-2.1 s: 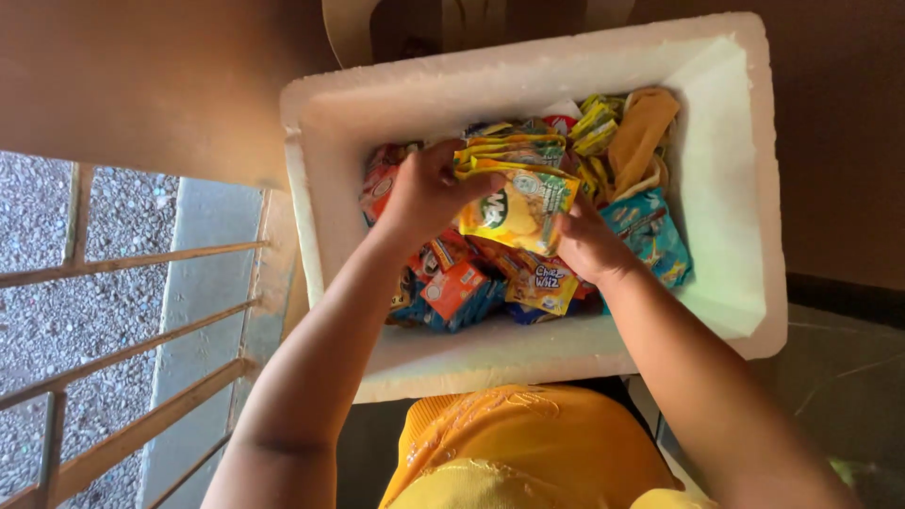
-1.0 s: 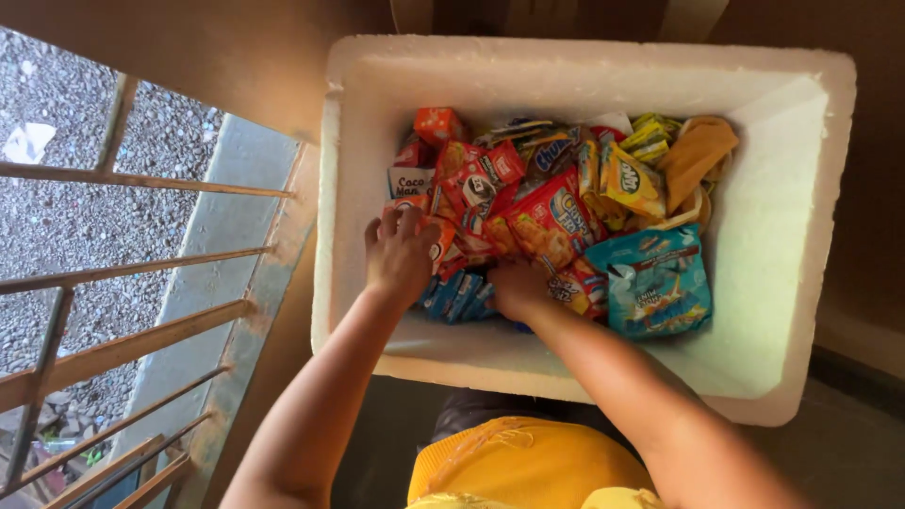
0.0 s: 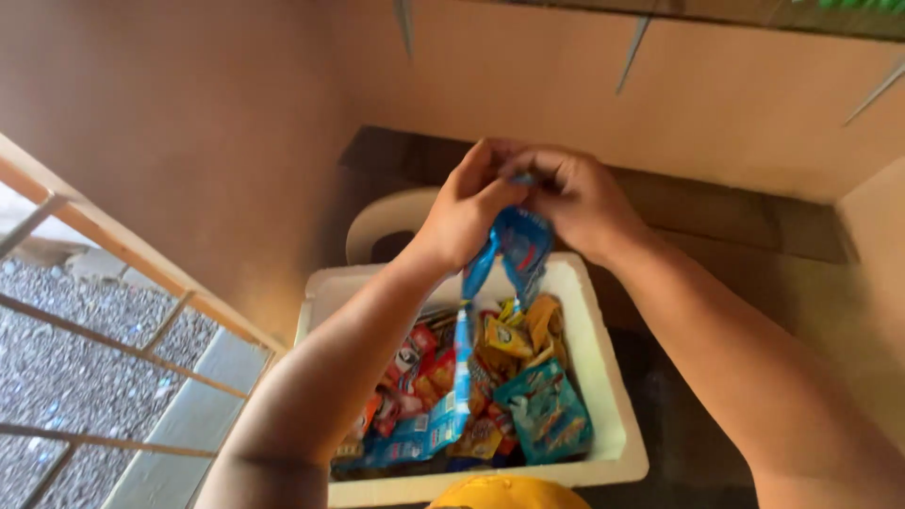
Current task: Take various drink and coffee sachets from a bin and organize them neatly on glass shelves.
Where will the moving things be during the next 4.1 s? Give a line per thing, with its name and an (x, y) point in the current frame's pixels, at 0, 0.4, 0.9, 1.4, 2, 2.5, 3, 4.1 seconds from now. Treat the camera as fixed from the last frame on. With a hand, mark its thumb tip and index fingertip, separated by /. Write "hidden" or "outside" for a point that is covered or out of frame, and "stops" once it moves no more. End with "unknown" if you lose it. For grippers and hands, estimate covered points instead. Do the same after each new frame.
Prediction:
blue Bear Brand milk sachet strip: (488, 290) (622, 135) (547, 189) (534, 291) (527, 278) (501, 274) (509, 237) (513, 238)
left hand: (522, 194)/(529, 154) outside (484, 131)/(493, 94) (542, 287)/(503, 235) (504, 298)/(519, 273) (495, 237)/(509, 219) (512, 183)/(489, 193) (501, 217)/(475, 225)
right hand: (518, 208)/(502, 195) (576, 271)/(607, 134) (662, 175)/(627, 142) (552, 208)/(527, 180) (576, 206)/(564, 204) (545, 222)/(523, 224) (513, 224)/(513, 197) (561, 187)/(540, 159)

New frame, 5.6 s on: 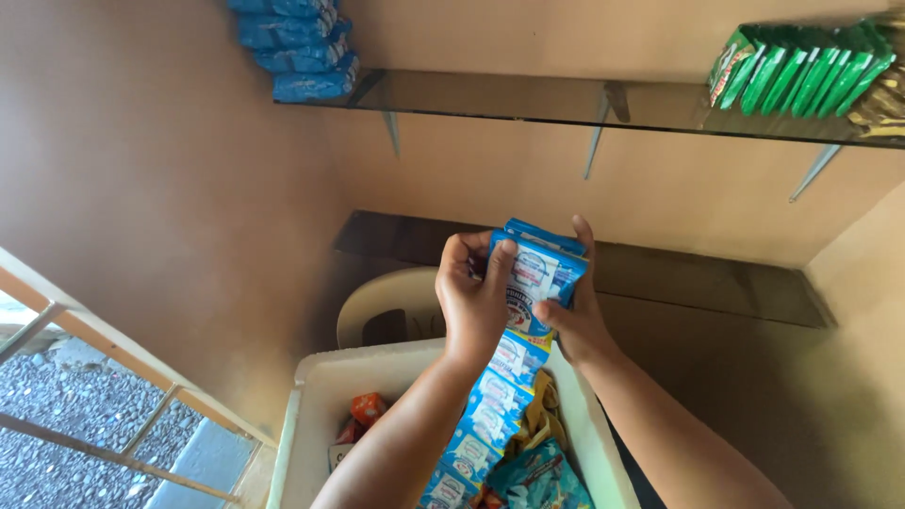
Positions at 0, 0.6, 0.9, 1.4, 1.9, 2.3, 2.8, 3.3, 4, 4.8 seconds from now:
blue Bear Brand milk sachet strip: (526, 311) (549, 298) (536, 292) (522, 283) (539, 278) (562, 281) (527, 274) (524, 272) (533, 274) (545, 269)
left hand: (508, 239)/(499, 244) (494, 379)/(491, 376) (489, 328)/(480, 322) (498, 258)/(479, 253) (494, 289)/(480, 267) (494, 347)/(490, 340) (511, 242)/(484, 232) (503, 235)/(499, 233) (493, 275)/(460, 276) (480, 288)/(497, 266)
right hand: (551, 294)/(576, 216) (590, 237)/(641, 190) (558, 262)/(614, 209) (555, 294)/(590, 229) (588, 235)/(551, 229) (625, 235)/(662, 213) (553, 281)/(582, 254) (561, 269)/(527, 261) (568, 270)/(538, 261) (574, 281)/(597, 266)

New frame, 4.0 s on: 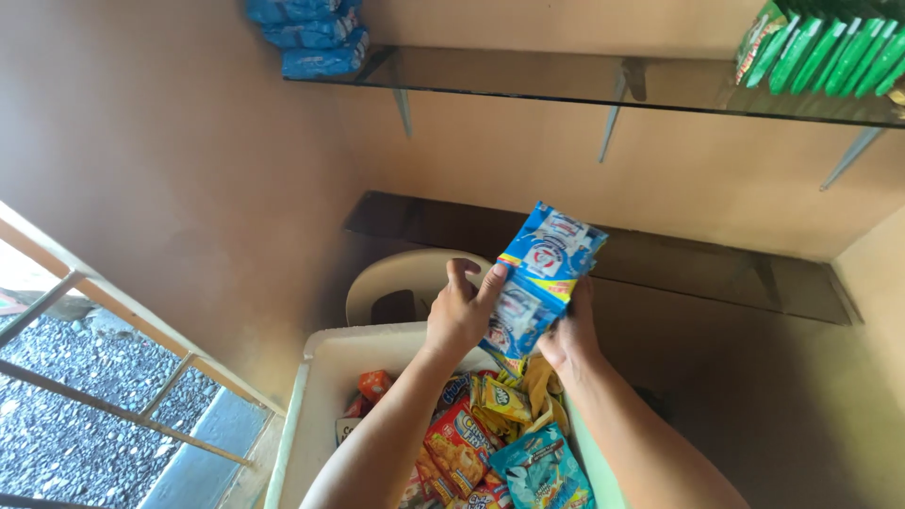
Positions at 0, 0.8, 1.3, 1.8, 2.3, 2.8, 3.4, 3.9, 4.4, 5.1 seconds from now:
blue Bear Brand milk sachet strip: (543, 271) (555, 267) (570, 261) (561, 206) (639, 159) (795, 6) (806, 4) (847, 1) (850, 6) outside
left hand: (500, 272)/(468, 271) (480, 286)/(502, 263) (551, 353)/(565, 284) (572, 264)/(503, 186) (642, 189)/(572, 126) (780, 23)/outside (791, 30)/outside (823, 36)/outside (831, 26)/outside (788, 28)/outside
right hand: (580, 268)/(549, 258) (586, 280)/(612, 265) (601, 266)/(631, 246) (621, 224)/(642, 177) (717, 211)/(704, 153) (863, 64)/outside (854, 11)/outside outside outside (838, 20)/outside

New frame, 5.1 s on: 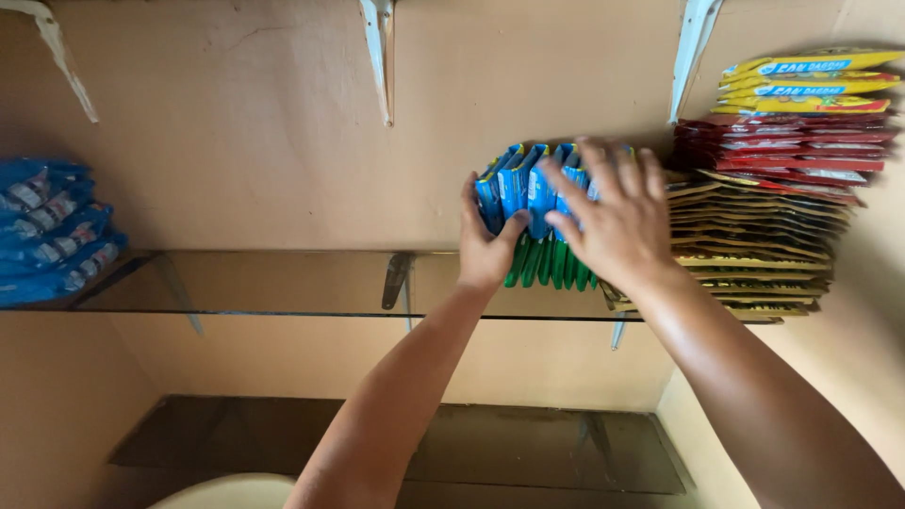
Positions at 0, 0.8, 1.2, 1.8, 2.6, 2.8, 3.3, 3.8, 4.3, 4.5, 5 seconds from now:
blue Bear Brand milk sachet strip: (544, 191) (557, 190) (555, 192) (560, 190) (567, 195) (568, 191) (568, 188) (559, 188) (566, 194) (566, 194) hidden
left hand: (525, 213)/(468, 172) (530, 211)/(490, 173) (532, 231)/(473, 178) (521, 267)/(472, 198) (510, 215)/(498, 189) (512, 226)/(497, 195) (531, 219)/(493, 177) (526, 212)/(474, 169) (515, 220)/(456, 185) (494, 252)/(456, 210) (367, 507)/(359, 469)
right hand: (550, 214)/(553, 161) (561, 225)/(550, 165) (556, 223)/(550, 165) (524, 258)/(510, 209) (547, 253)/(544, 202) (559, 247)/(548, 196) (572, 243)/(564, 199) (568, 263)/(560, 212) (556, 284)/(558, 230) (530, 303)/(533, 254) outside/(374, 468)

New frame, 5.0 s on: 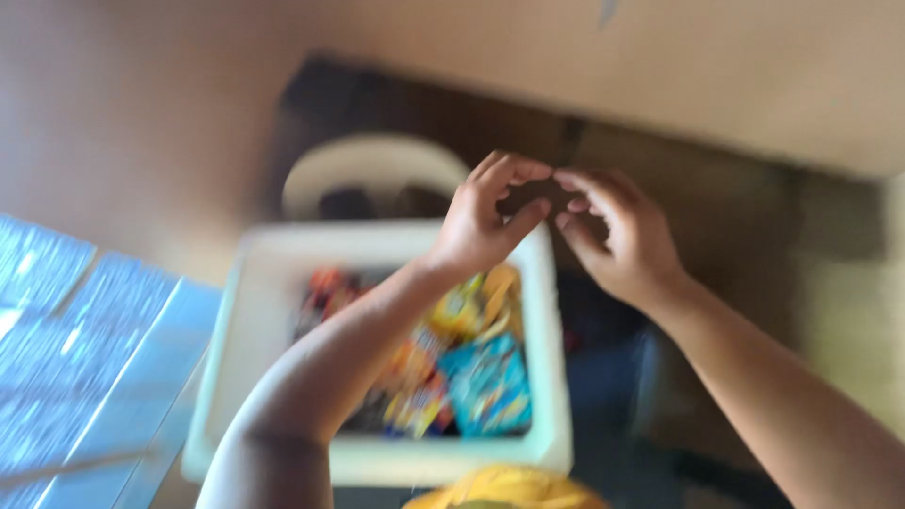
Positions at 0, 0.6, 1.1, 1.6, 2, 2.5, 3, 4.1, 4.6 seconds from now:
yellow Tang sachet strip: (455, 308) (455, 308) (455, 308) (449, 309) (393, 286) (269, 298) (366, 194) (399, 278) (359, 263)
left hand: (542, 210)/(541, 174) (421, 396)/(427, 365) (456, 339)/(459, 311) (460, 330)/(472, 320) (394, 299)/(409, 280) (342, 270)/(344, 235) (396, 160)/(406, 142) (397, 282)/(392, 252) (377, 237)/(385, 195)
right hand: (561, 220)/(560, 175) (472, 379)/(465, 355) (492, 403)/(486, 382) (495, 384)/(494, 364) (455, 332)/(467, 288) (375, 273)/(421, 167) (404, 197)/(497, 62) (653, 198)/(589, 118) (431, 289)/(464, 165)

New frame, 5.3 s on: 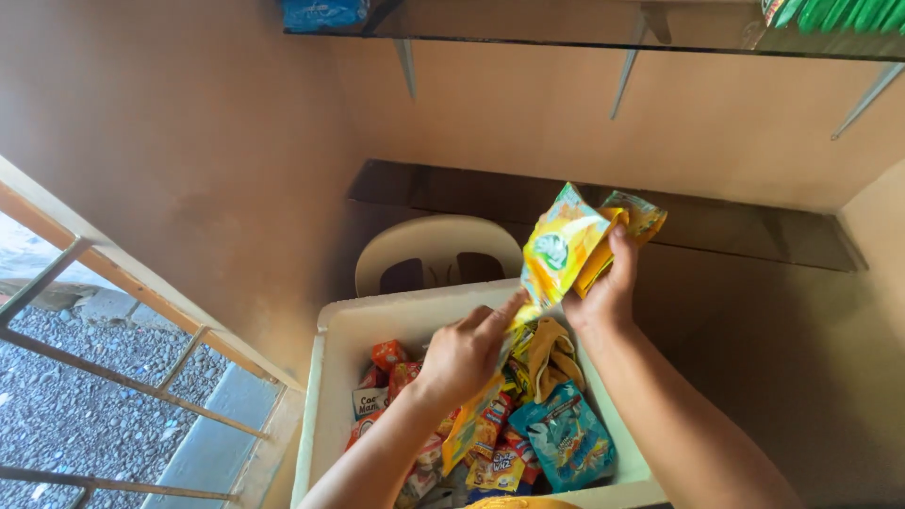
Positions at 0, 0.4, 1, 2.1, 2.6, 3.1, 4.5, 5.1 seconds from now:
yellow Tang sachet strip: (563, 262) (501, 304) (514, 284) (555, 228) (567, 232) (530, 264) (705, 58) outside
left hand: (502, 333)/(513, 286) (505, 353)/(513, 336) (508, 335)/(499, 324) (557, 331)/(520, 258) (486, 296)/(455, 239) (505, 261)/(478, 210) (719, 112)/(668, 42) outside
right hand: (621, 230)/(585, 207) (528, 321)/(512, 219) (534, 311)/(502, 234) (550, 234)/(537, 202) (593, 240)/(580, 191) (529, 289)/(525, 242) (711, 137)/(735, 68) outside

